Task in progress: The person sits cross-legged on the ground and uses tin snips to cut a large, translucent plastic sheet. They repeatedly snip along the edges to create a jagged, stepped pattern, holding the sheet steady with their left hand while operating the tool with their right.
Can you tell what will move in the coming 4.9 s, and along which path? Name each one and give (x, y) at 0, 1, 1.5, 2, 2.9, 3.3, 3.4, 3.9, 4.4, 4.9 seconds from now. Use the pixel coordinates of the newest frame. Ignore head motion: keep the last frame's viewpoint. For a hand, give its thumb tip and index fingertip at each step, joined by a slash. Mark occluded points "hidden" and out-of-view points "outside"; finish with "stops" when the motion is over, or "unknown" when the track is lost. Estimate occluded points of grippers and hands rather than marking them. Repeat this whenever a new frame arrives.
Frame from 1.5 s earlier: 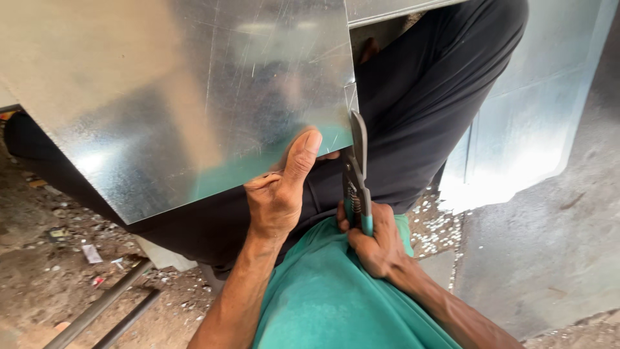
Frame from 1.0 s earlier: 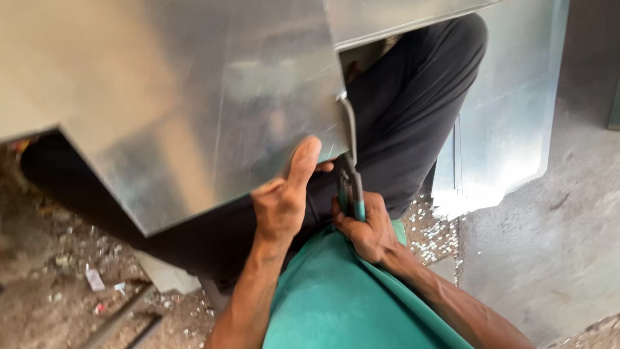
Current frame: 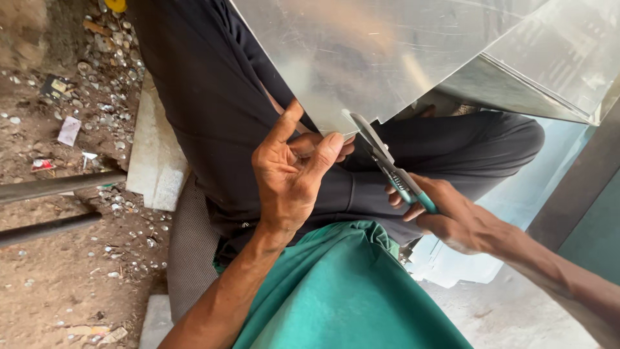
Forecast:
tin snips with green handles: (389, 168) (383, 182) (403, 207) (401, 208) (412, 188) (406, 196) (405, 196) (402, 212) (368, 185) (384, 204)
shiny metal sheet: (368, 44) (363, 44) (382, 2) outside (420, 28) (404, 36) (399, 39) (429, 62) (467, 87) outside
left hand: (335, 136)/(315, 93) (363, 145)/(340, 107) (371, 137)/(372, 101) (318, 117)/(327, 96) (440, 144)/(446, 137) (438, 141)/(435, 133) (436, 140)/(432, 134) (328, 124)/(326, 110) (356, 142)/(320, 132) (472, 57)/(429, 103)
right hand: (429, 228)/(390, 197) (395, 241)/(379, 229) (408, 256)/(400, 252) (394, 251)/(384, 245) (397, 239)/(386, 218) (395, 246)/(384, 222) (395, 245)/(384, 223) (401, 267)/(386, 247) (387, 244)/(374, 235) (383, 239)/(380, 236)

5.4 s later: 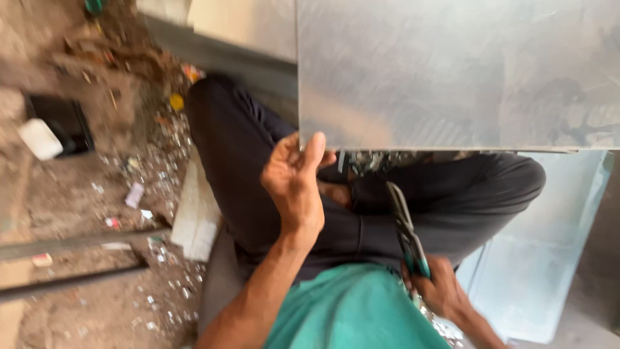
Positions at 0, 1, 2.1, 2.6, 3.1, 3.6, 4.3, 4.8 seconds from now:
tin snips with green handles: (407, 235) (407, 207) (399, 196) (406, 196) (446, 218) (449, 210) (403, 198) (398, 196)
shiny metal sheet: (460, 68) (444, 52) (424, 84) (423, 103) (382, 73) (385, 77) (382, 85) (375, 90)
left hand: (323, 143)/(318, 135) (303, 128)/(308, 118) (353, 134)/(361, 131) (356, 73)/(342, 111) (459, 143)/(461, 146) (465, 148)/(470, 148) (363, 154)/(345, 115) (362, 159)/(356, 133)
right hand: (415, 276)/(406, 275) (440, 241)/(436, 244) (419, 255)/(400, 234) (436, 237)/(429, 238) (431, 264)/(421, 236) (430, 260)/(422, 251) (427, 260)/(403, 214) (424, 240)/(418, 237)

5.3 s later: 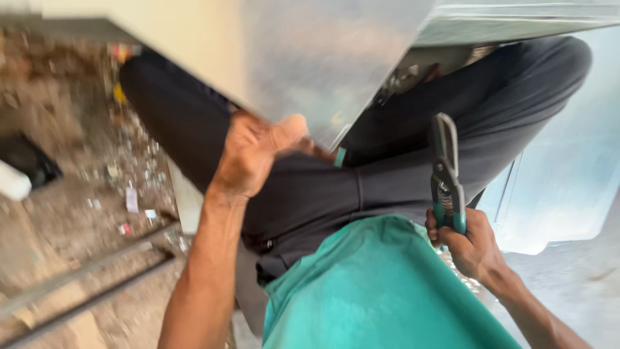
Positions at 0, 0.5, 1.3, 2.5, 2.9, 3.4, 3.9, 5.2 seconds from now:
tin snips with green handles: (447, 177) (420, 162) (422, 180) (402, 158) (355, 167) (348, 164) (377, 193) (390, 167)
shiny metal sheet: (271, 48) outside outside hidden hidden hidden hidden hidden
shiny metal sheet: hidden hidden hidden outside outside (272, 14) (279, 24) (253, 69)
left hand: (314, 143)/(314, 133) (454, 99)/(449, 89) (443, 139)/(430, 135) (95, 38)/outside (182, 130)/(189, 124) (230, 134)/(236, 129) (223, 134)/(246, 175) (362, 121)/(361, 112)
right hand: (443, 232)/(431, 230) (404, 225)/(390, 187) (416, 222)/(412, 216) (412, 208)/(407, 192) (390, 228)/(369, 214) (370, 230)/(358, 218) (412, 248)/(386, 227) (395, 238)/(371, 188)

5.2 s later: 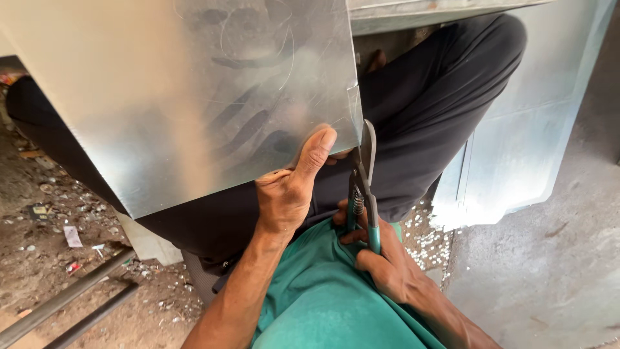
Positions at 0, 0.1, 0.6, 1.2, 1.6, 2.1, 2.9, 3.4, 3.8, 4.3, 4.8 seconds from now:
tin snips with green handles: (362, 184) (361, 184) (363, 182) (363, 171) (385, 178) (313, 181) (328, 195) (346, 182) (396, 199) (391, 196) (384, 185)
shiny metal sheet: (199, 82) (204, 84) (204, 97) (179, 94) (209, 72) (203, 80) (232, 91) (266, 79) (236, 33) outside (241, 29)
left hand: (327, 141)/(327, 130) (327, 144)/(326, 130) (326, 147)/(326, 133) (289, 171)/(298, 154) (238, 178)/(234, 172) (188, 195)/(157, 147) (242, 176)/(224, 134) (264, 165)/(260, 136) (273, 168)/(250, 140) (164, 184)/(150, 189) (344, 140)/(359, 128)
right hand: (364, 263)/(342, 205) (364, 263)/(343, 201) (357, 243)/(342, 226) (364, 222)/(353, 215) (395, 234)/(382, 230) (363, 256)/(321, 212) (354, 282)/(319, 231) (365, 249)/(357, 239) (401, 260)/(389, 246) (393, 248)/(388, 241) (383, 256)/(359, 213)

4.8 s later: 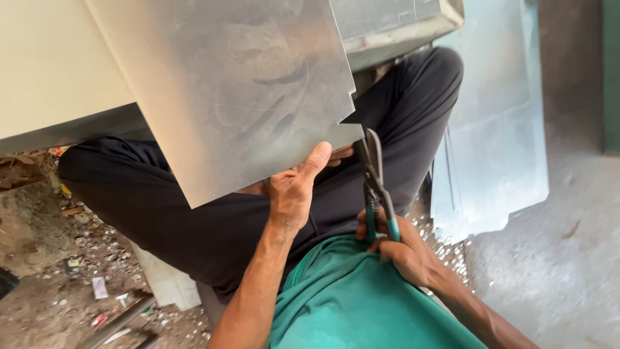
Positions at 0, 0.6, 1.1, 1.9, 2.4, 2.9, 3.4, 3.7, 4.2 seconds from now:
tin snips with green handles: (376, 187) (374, 189) (370, 181) (321, 206) (379, 202) (385, 190) (366, 195) (316, 190) (293, 187)
shiny metal sheet: (232, 82) (232, 102) (239, 102) (288, 118) (252, 66) (270, 52) (237, 77) (180, 116) (169, 132)
left hand: (324, 148)/(335, 138) (330, 145)/(330, 135) (326, 142)/(325, 136) (242, 201)/(216, 209) (197, 102)/(226, 153) (229, 182)/(230, 169) (265, 190)/(271, 183) (167, 220)/(167, 212) (181, 231)/(169, 236)
right hand: (388, 251)/(360, 217) (384, 244)/(367, 224) (383, 234)/(369, 227) (365, 243)/(355, 244) (394, 241)/(389, 238) (403, 226)/(396, 227) (379, 209)/(379, 210) (356, 223)/(332, 214) (335, 203)/(317, 200)

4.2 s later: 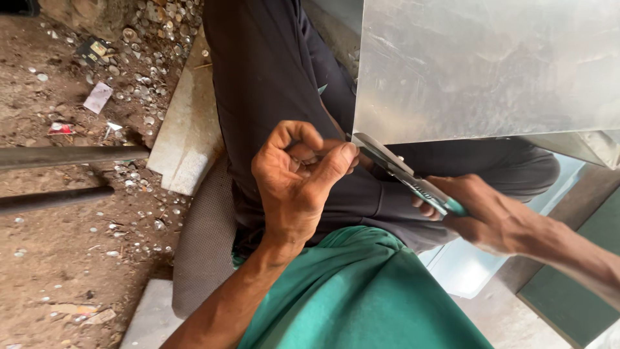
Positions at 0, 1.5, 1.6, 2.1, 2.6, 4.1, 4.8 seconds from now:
tin snips with green handles: (407, 175) (425, 207) (425, 209) (422, 211) (446, 220) (424, 207) (446, 205)
shiny metal sheet: (484, 63) (495, 109) (490, 111) (462, 94) (449, 83) (471, 117) (468, 50)
left hand: (347, 149)/(322, 142) (429, 164)/(427, 157) (428, 163)/(426, 155) (424, 97)/(402, 127) (497, 169)/(494, 161) (428, 181)/(422, 136) (511, 160)/(504, 156)
right hand: (452, 218)/(419, 201) (441, 268)/(421, 244) (445, 260)/(426, 241) (443, 254)/(427, 238) (432, 269)/(422, 246) (440, 260)/(429, 256) (421, 254)/(411, 218)

